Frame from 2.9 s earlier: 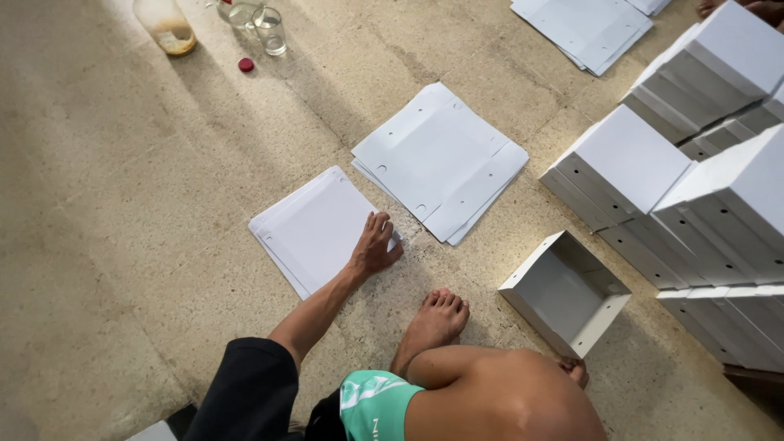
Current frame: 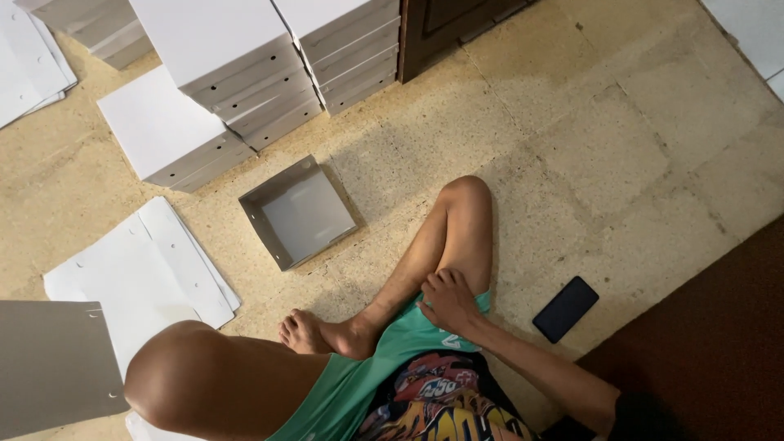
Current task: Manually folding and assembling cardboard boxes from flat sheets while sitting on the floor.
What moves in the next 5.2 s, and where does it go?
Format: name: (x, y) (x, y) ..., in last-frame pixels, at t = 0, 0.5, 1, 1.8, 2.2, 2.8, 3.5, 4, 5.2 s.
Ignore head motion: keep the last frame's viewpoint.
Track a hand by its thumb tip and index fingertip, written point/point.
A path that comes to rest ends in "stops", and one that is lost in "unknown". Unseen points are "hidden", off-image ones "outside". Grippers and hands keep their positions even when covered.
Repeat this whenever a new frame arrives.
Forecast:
grey and white cardboard lid sheet: hidden hidden hidden (158, 379) (277, 301) (336, 258) (331, 257) (327, 260) (325, 264)
open grey cardboard box base: (299, 213) (299, 213) (299, 213) (236, 227) (219, 230) (219, 230) (156, 261) stops
right hand: (414, 306)/(429, 295) (433, 275)/(437, 272) (384, 265)/(389, 246) (263, 243)/(280, 234) (302, 237)/(305, 228) (356, 207)/(354, 201) (352, 206)/(353, 199) (345, 207)/(336, 188) (349, 223)/(346, 210)

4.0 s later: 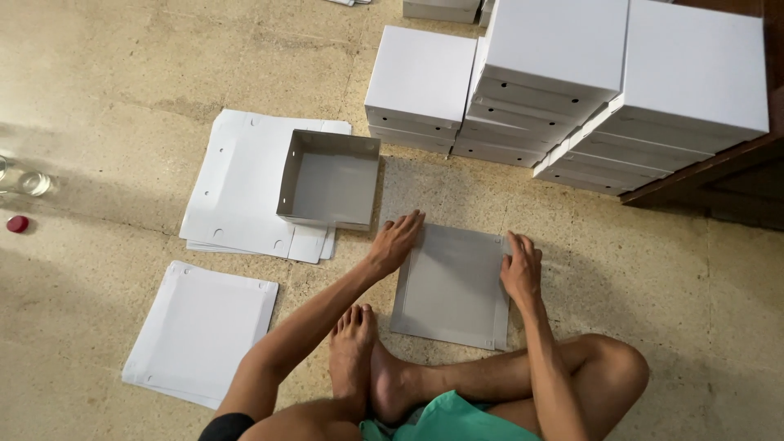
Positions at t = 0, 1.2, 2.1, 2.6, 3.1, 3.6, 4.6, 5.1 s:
left hand: (405, 242)/(421, 218) (411, 239)/(411, 242) (415, 241)/(427, 235) (424, 261)/(432, 235) (433, 261)/(442, 237) (428, 238)/(431, 234) (398, 280)/(394, 269) (412, 244)/(414, 220)
right hand: (505, 256)/(509, 233) (495, 271)/(499, 257) (507, 256)/(499, 249) (469, 268)/(479, 243) (461, 268)/(471, 243) (501, 266)/(511, 241) (496, 241)/(505, 227) (481, 243)/(489, 230)

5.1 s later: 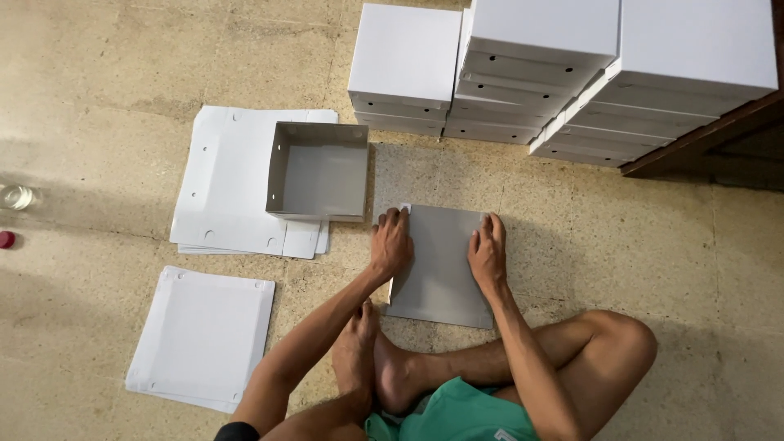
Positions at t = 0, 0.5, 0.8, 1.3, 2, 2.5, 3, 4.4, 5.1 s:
grey and white cardboard lid sheet: (441, 266) (443, 263) (441, 264) (444, 276) (449, 282) (451, 278) (468, 273) (455, 265) (452, 278)
left hand: (404, 237)/(405, 212) (409, 208)/(407, 210) (411, 206)/(411, 203) (403, 229)/(404, 225) (427, 255)/(442, 232) (420, 249)/(426, 230) (413, 262)/(415, 246) (404, 224)/(406, 204) (410, 227)/(414, 229)
right hand: (475, 231)/(482, 217) (482, 220)/(482, 217) (484, 219)/(482, 212) (481, 237)/(479, 233) (442, 251)/(446, 233) (473, 250)/(483, 230) (448, 230)/(446, 207) (495, 226)/(490, 210) (497, 239)/(490, 233)

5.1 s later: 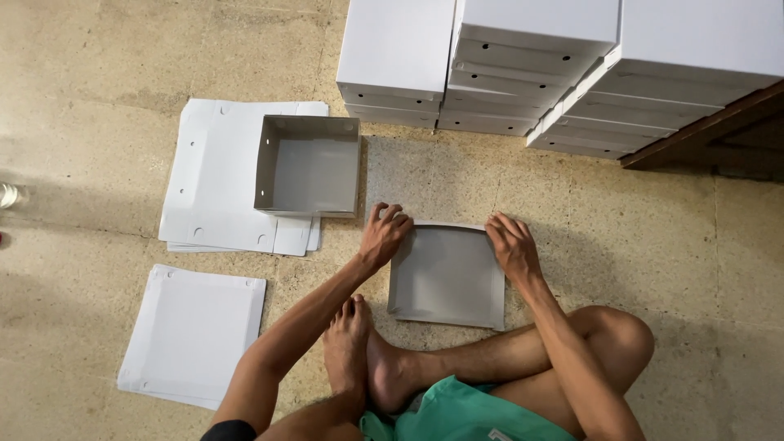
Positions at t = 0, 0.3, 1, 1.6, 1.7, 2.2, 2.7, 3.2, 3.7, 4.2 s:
grey and white cardboard lid sheet: (447, 274) (447, 276) (448, 279) (448, 277) (448, 277) (449, 277) (447, 273) (442, 259) (438, 264) (437, 264)
left hand: (404, 223)/(408, 224) (403, 234)/(413, 222) (434, 262)/(430, 230) (430, 259)/(416, 223) (430, 260)/(417, 224) (423, 254)/(412, 223) (402, 237)/(412, 231) (379, 278)/(383, 265) (404, 228)/(403, 203) (404, 212)/(406, 210)
right hand: (494, 234)/(487, 227) (483, 242)/(481, 224) (439, 255)/(448, 226) (460, 255)/(476, 227) (461, 256)/(478, 227) (479, 267)/(497, 236) (498, 286)/(521, 268) (501, 243)/(516, 235) (490, 236)/(495, 225) (482, 229)/(483, 227)

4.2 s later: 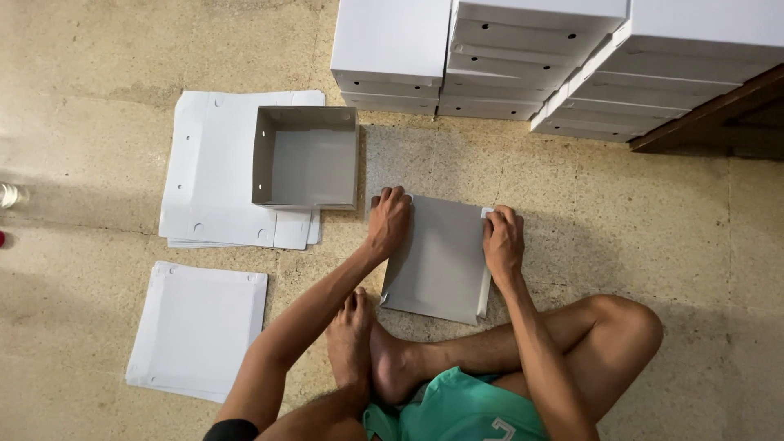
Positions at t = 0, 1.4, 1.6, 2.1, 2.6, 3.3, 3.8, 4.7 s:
left hand: (406, 206)/(408, 204) (427, 237)/(439, 215) (420, 233)/(431, 209) (416, 209)/(412, 201) (403, 208)/(406, 197) (405, 206)/(405, 198) (468, 227)/(467, 224) (491, 227)/(493, 223)
right hand: (486, 223)/(487, 220) (449, 236)/(456, 222) (464, 237)/(475, 224) (490, 234)/(509, 217) (496, 228)/(498, 221) (492, 226)/(496, 218) (497, 229)/(497, 226) (504, 227)/(498, 230)

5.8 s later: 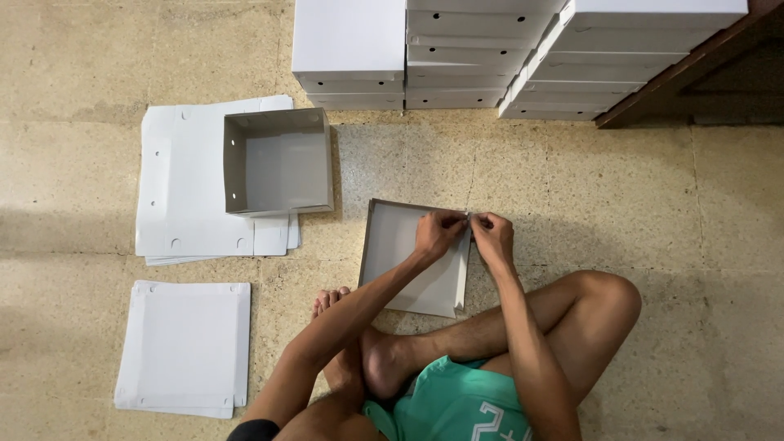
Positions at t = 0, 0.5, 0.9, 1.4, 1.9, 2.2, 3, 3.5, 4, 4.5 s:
grey and white cardboard lid sheet: (416, 257) (415, 258) (417, 257) (412, 256) (410, 254) (413, 256) (411, 261) (415, 248) (434, 229) (409, 216)
left hand: (463, 226)/(467, 219) (463, 225)/(465, 220) (462, 225)/(467, 219) (460, 227)/(464, 219) (456, 230)/(464, 223) (453, 231)/(461, 221) (440, 256)/(448, 250) (441, 253)/(448, 252) (451, 262)/(449, 253) (426, 243)/(412, 243)
right hand: (474, 219)/(468, 224) (475, 219)/(468, 224) (476, 218)/(469, 222) (474, 220)/(468, 228) (468, 219)/(470, 229) (466, 220)/(471, 229) (468, 223)/(472, 231) (481, 247)/(487, 242) (408, 290)/(432, 310) (418, 298)/(434, 307)

